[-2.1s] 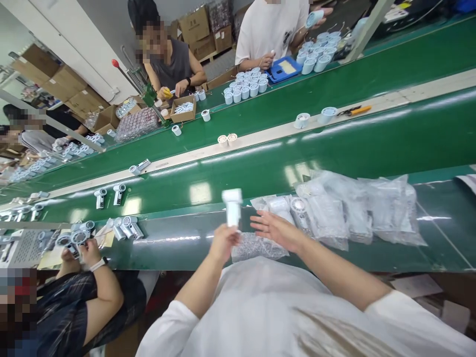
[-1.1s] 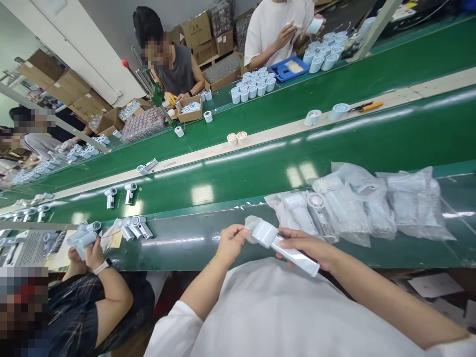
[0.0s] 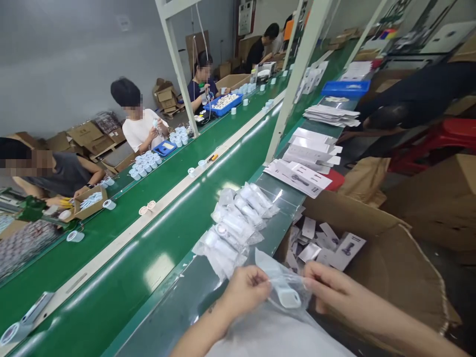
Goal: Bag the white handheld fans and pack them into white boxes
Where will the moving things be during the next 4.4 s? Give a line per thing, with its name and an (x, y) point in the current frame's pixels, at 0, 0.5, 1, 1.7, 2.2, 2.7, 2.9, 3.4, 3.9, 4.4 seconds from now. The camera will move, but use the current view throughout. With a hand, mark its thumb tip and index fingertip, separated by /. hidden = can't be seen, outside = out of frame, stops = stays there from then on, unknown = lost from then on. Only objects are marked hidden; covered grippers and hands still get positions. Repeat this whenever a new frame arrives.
white handheld fan: (281, 285) (275, 199) (251, 169) (272, 158) hidden hidden hidden hidden hidden hidden
bubble wrap bag: (279, 281) (280, 191) (258, 159) (275, 152) hidden hidden hidden hidden hidden hidden
white fan box: hidden (327, 129) (325, 142) (280, 162) (277, 160) (214, 152) (198, 168) (220, 152) stops
bagged white fan: hidden hidden hidden (235, 180) (235, 180) (235, 180) (235, 180) (235, 182) (267, 142) hidden
white fan box: hidden hidden hidden hidden hidden hidden hidden (276, 144) (285, 140) (293, 132)
left hand: (273, 287)/(270, 289) (286, 206)/(283, 198) (243, 167)/(237, 167) (267, 162)/(266, 158) (272, 185)/(268, 177) (206, 176)/(205, 179) (191, 190)/(190, 193) (235, 199)/(226, 195) (249, 168)/(242, 164) (280, 170)/(278, 165)
right hand: (295, 277)/(309, 292) (301, 162)/(300, 171) (324, 142)/(325, 148) (271, 177)/(272, 169) (276, 178)/(279, 171) unknown

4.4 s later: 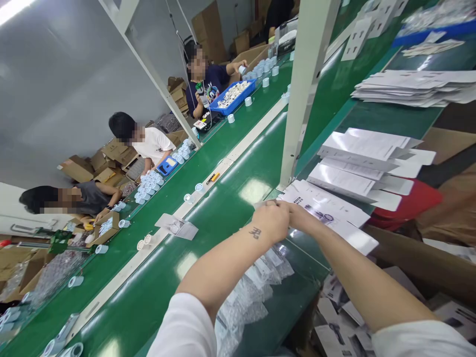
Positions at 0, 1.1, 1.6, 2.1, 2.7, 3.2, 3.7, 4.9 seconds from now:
white fan box: (177, 227) (177, 227) (177, 227) (177, 227) (177, 227) (177, 227) (193, 208) (204, 208)
white fan box: (277, 205) (204, 189) (207, 189) stops
bagged white fan: hidden hidden (272, 263) (212, 243) (263, 223) (294, 232) (279, 225) hidden
white fan box: hidden hidden (337, 179) (307, 211) (280, 224) (289, 227) (274, 224) (171, 253)
left hand: (281, 227)/(281, 215) (269, 274)/(280, 268) (269, 275)/(280, 268) (201, 236)/(196, 228) (257, 228)/(256, 217) (302, 249)/(291, 223) (194, 208)/(183, 207) (233, 265)/(239, 257)
right hand: (271, 211)/(268, 211) (208, 207)/(212, 190) unknown

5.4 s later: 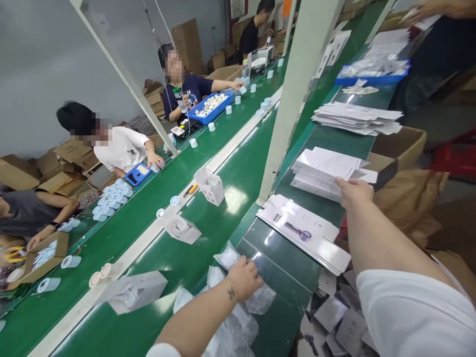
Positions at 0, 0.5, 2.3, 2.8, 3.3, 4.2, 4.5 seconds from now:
bagged white fan: (245, 278) (207, 268) hidden hidden hidden hidden hidden
white fan box: (331, 174) hidden outside (84, 355) (91, 354) stops
bagged white fan: hidden hidden (229, 306) (229, 306) (229, 306) (231, 292) (239, 294)
white fan box: hidden hidden hidden hidden (253, 269) (241, 293) (243, 312)
left hand: (251, 289)/(258, 282) (195, 262)/(191, 251) outside outside outside/(230, 356) (207, 313)/(206, 292) (225, 309)/(224, 283)

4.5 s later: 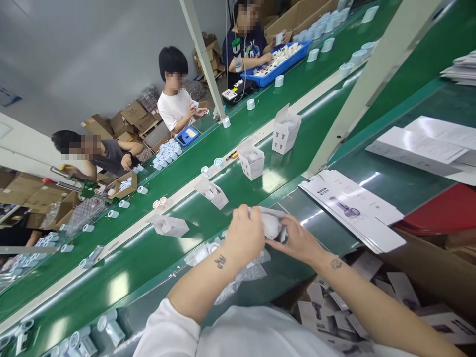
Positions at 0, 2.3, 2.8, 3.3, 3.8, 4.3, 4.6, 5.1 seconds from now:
white fan box: (274, 226) (140, 252) (167, 242) stops
white fan box: hidden hidden (257, 251) (242, 278) (187, 282) (172, 289) (181, 290) (167, 302)
white fan box: hidden hidden (237, 312) (210, 355) outside outside stops
bagged white fan: hidden (207, 277) (208, 264) (206, 262) (120, 292) (150, 314) (170, 317) (126, 311)
left hand: (257, 228)/(259, 214) (147, 259)/(150, 258) (221, 282)/(227, 279) (219, 276)/(221, 275) (115, 300)/(115, 286) (140, 326)/(136, 321) (153, 325)/(155, 313) (118, 326)/(114, 316)

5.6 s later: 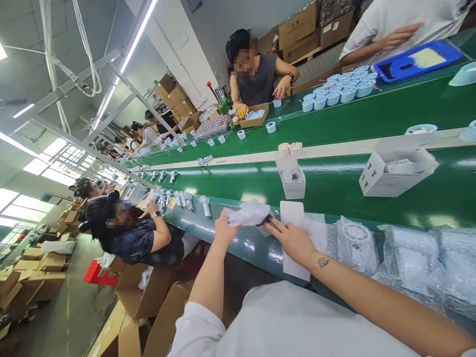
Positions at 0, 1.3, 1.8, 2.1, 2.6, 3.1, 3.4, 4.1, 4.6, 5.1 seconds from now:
white fan box: (257, 222) (268, 217) (268, 216) (260, 218) (249, 217) (238, 184) (243, 172) (252, 170) stops
white fan box: (295, 248) (295, 248) (295, 248) (295, 248) (295, 248) (261, 193) (257, 204) (260, 202) (256, 205) (251, 214)
bagged white fan: (248, 213) (270, 212) (269, 220) (256, 218) hidden hidden hidden hidden hidden hidden
bagged white fan: (357, 247) (357, 247) (357, 247) (357, 247) (357, 247) (357, 247) (357, 247) (354, 243) (289, 215) (250, 222)
left hand: (238, 223)/(235, 215) (256, 214)/(260, 206) (260, 218)/(265, 214) (248, 219)/(256, 215) (267, 236)/(258, 222) (238, 190)/(240, 189) (242, 177)/(247, 177) (262, 223)/(266, 221) (272, 236)/(266, 212) (236, 233)/(243, 226)
right hand: (287, 236)/(265, 226) (274, 217)/(273, 217) unknown

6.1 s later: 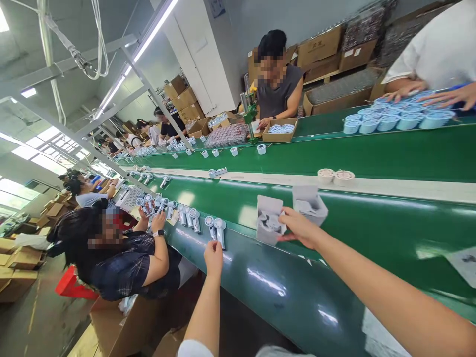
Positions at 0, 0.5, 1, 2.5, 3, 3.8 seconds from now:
white fan box: (269, 220) (243, 197) (257, 194) stops
white handheld fan: (220, 231) (223, 230) outside outside outside outside
bubble wrap bag: (389, 310) (386, 305) (384, 300) (418, 325) outside outside
left hand: (221, 243)/(222, 246) (229, 242)/(228, 248) (364, 324)/(365, 324) outside/(432, 356) outside outside
right hand: (275, 223)/(269, 213) (245, 197)/(250, 194) (427, 341)/(426, 337) outside outside outside

